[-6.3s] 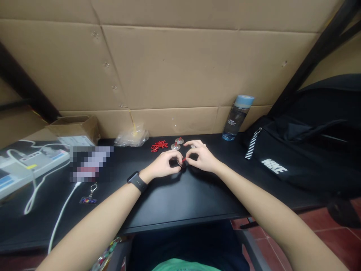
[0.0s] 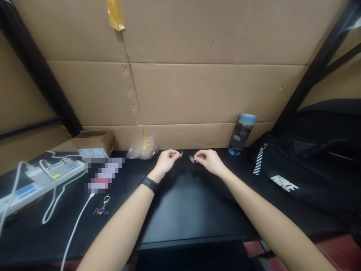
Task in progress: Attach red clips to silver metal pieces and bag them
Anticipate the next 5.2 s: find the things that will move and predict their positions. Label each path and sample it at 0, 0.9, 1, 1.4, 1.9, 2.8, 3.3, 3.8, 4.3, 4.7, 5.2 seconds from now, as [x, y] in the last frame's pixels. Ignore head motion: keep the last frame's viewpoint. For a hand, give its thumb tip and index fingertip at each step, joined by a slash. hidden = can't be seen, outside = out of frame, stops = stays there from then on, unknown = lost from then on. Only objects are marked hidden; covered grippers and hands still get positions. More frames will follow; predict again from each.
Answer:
silver metal disc with red clip: [181, 154] [188, 155] [189, 157] [189, 157] [189, 156] [188, 161] [189, 161] [192, 159] [193, 157] [194, 155] [197, 155]
silver metal disc with red clip: [192, 159] [193, 153] [191, 157] [191, 157] [190, 156] [189, 161] [191, 161] [194, 159] [195, 157] [196, 156] [199, 155]
small clear plastic bag: hidden hidden hidden hidden hidden hidden hidden hidden [141, 144] [142, 128] [169, 150]
left hand: [180, 155]/[180, 157] [188, 155]/[188, 156] [190, 156]/[190, 157] [191, 156]/[191, 158] [190, 156]/[190, 158] [190, 160]/[189, 160] [189, 160]/[189, 160] [140, 150]/[141, 150] [136, 148]/[137, 140] [140, 137]/[140, 132] [164, 150]/[162, 146]
right hand: [195, 158]/[195, 161] [196, 154]/[194, 154] [194, 156]/[193, 156] [193, 156]/[193, 157] [192, 157]/[192, 157] [190, 161]/[187, 156] [189, 166]/[187, 156] [191, 164]/[190, 156] [192, 161]/[191, 154] [193, 160]/[192, 153] [196, 159]/[196, 151]

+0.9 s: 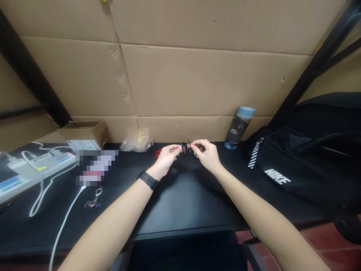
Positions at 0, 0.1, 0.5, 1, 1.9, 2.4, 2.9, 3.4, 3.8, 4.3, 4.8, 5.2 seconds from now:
silver metal disc with red clip: [183, 148] [185, 150] [185, 150] [185, 149] [184, 154] [185, 154] [188, 152] [189, 150] [190, 148] [193, 148] [197, 148] [196, 150]
silver metal disc with red clip: [188, 146] [186, 150] [187, 149] [186, 149] [185, 154] [186, 154] [189, 152] [190, 150] [192, 148] [195, 148] [199, 148] [198, 150]
small clear plastic bag: hidden hidden hidden hidden hidden hidden hidden [135, 137] [135, 119] [163, 143] [180, 157] [184, 164]
left hand: [184, 148]/[184, 148] [186, 149]/[186, 150] [187, 149]/[186, 151] [186, 149]/[186, 151] [185, 153]/[185, 153] [185, 153]/[184, 153] [134, 142]/[135, 142] [130, 140]/[131, 132] [133, 129]/[133, 124] [159, 142]/[156, 139] [176, 160]/[178, 155] [175, 166]/[185, 157]
right hand: [191, 147]/[190, 147] [190, 148]/[189, 149] [189, 149]/[189, 150] [188, 149]/[188, 150] [185, 154]/[183, 149] [184, 159]/[183, 149] [186, 156]/[186, 148] [187, 154]/[187, 147] [188, 153]/[188, 145] [192, 152]/[192, 144] [195, 152]/[192, 144] [195, 155]/[192, 147]

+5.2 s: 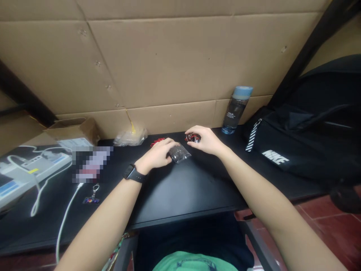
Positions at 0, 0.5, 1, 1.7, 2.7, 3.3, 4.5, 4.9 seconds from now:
silver metal disc with red clip: [191, 138] [192, 138] [193, 137] [193, 139] [182, 152] [181, 156] [175, 159] [174, 162]
silver metal disc with red clip: [192, 138] [193, 138] [195, 137] [194, 139] [184, 152] [182, 156] [176, 159] [175, 162]
small clear plastic bag: [179, 154] [181, 159] [181, 160] [177, 155] [170, 162] [168, 167] [166, 164] [167, 168]
left hand: [170, 156]/[180, 146] [175, 168]/[184, 147] [174, 164]/[185, 145] [180, 167]/[180, 147] [178, 167]/[177, 156] [177, 157]/[176, 159] [176, 152]/[175, 154] [176, 157]/[176, 156]
right hand: [189, 143]/[185, 135] [190, 143]/[186, 135] [191, 141]/[188, 134] [190, 145]/[187, 138] [183, 160]/[180, 151] [182, 163]/[178, 157] [177, 160]/[175, 153] [178, 156]/[178, 151]

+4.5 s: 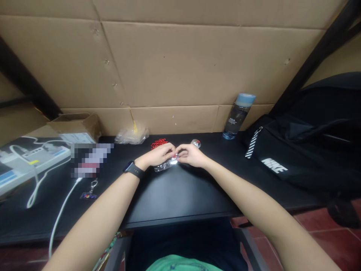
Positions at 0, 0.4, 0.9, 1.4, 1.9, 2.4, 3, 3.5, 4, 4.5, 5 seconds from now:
silver metal disc with red clip: [174, 160] [173, 163] [169, 163] [173, 153] [175, 151] [179, 150] [183, 156] [181, 155] [182, 158] [181, 161] [180, 157]
silver metal disc with red clip: [175, 160] [174, 163] [170, 163] [174, 153] [176, 151] [180, 150] [184, 156] [182, 155] [183, 158] [181, 161] [181, 157]
small clear plastic bag: [165, 164] [166, 169] [163, 171] [167, 161] [171, 160] [179, 148] [183, 152] [181, 150] [182, 158] [181, 161] [181, 157]
left hand: [176, 154]/[175, 155] [176, 158]/[175, 157] [174, 159]/[177, 149] [174, 147]/[174, 137] [174, 144]/[173, 136] [176, 148]/[174, 133] [181, 152]/[182, 151] [177, 151]/[179, 148] [171, 154]/[181, 155] [184, 170]/[184, 161] [177, 155]/[184, 154]
right hand: [177, 162]/[175, 154] [178, 158]/[178, 153] [177, 161]/[176, 149] [178, 154]/[178, 144] [180, 149]/[181, 143] [186, 142]/[186, 136] [187, 142]/[188, 135] [187, 152]/[185, 144] [193, 158]/[185, 156] [190, 174]/[183, 157] [187, 168]/[180, 153]

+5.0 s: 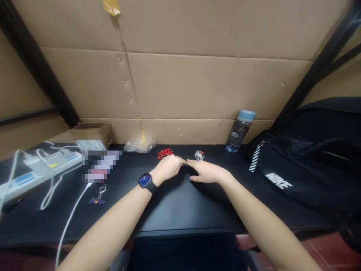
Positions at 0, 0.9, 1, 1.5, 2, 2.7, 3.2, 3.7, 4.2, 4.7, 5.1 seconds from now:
silver metal disc with red clip: [185, 168] [185, 160] [186, 160] [175, 154] [184, 155] [184, 152] [183, 151] [177, 147] stops
silver metal disc with red clip: [186, 168] [185, 160] [186, 160] [176, 154] [184, 155] [185, 152] [184, 151] [177, 147] stops
small clear plastic bag: [185, 168] [185, 161] [186, 161] [176, 153] [186, 155] [186, 152] [184, 151] [176, 147] stops
left hand: [182, 165]/[188, 165] [186, 162]/[187, 158] [186, 161]/[187, 157] [172, 152]/[175, 150] [185, 167]/[190, 162] [185, 163]/[188, 155] [172, 156]/[173, 151] [171, 164]/[173, 157] [170, 162]/[173, 154] [169, 161]/[173, 154] [167, 158]/[172, 155]
right hand: [191, 179]/[185, 164] [188, 160]/[185, 159] [188, 159]/[186, 158] [202, 150]/[201, 140] [201, 152]/[198, 146] [199, 156]/[195, 151] [185, 163]/[183, 153] [176, 155]/[175, 147] [193, 149]/[187, 145] [203, 154]/[203, 154] [204, 149]/[203, 150]

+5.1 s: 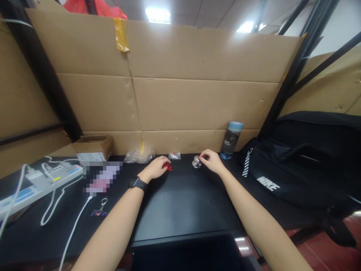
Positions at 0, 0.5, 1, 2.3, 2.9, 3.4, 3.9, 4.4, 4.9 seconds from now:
silver metal disc with red clip: [197, 160] [190, 174] [190, 176] [185, 185] stops
silver metal disc: [196, 165] hidden hidden [195, 164] [195, 163] [196, 161] [196, 162] [191, 165] [188, 164]
small red clip: hidden hidden hidden [172, 163] [171, 164] [171, 160] [173, 161] [178, 163] [185, 165]
left hand: [166, 167]/[171, 164] [166, 168]/[169, 169] [170, 170]/[172, 170] [173, 164]/[176, 164] [173, 165]/[175, 165] [174, 163]/[175, 161] [176, 165]/[177, 162] [178, 167]/[176, 162] [185, 166]/[184, 165]
right hand: [200, 157]/[200, 158] [192, 172]/[191, 172] [191, 174]/[191, 175] [197, 166]/[194, 162] [197, 166]/[195, 158] [196, 165]/[194, 156] [195, 167]/[191, 158] [193, 170]/[187, 162] [191, 167]/[189, 162]

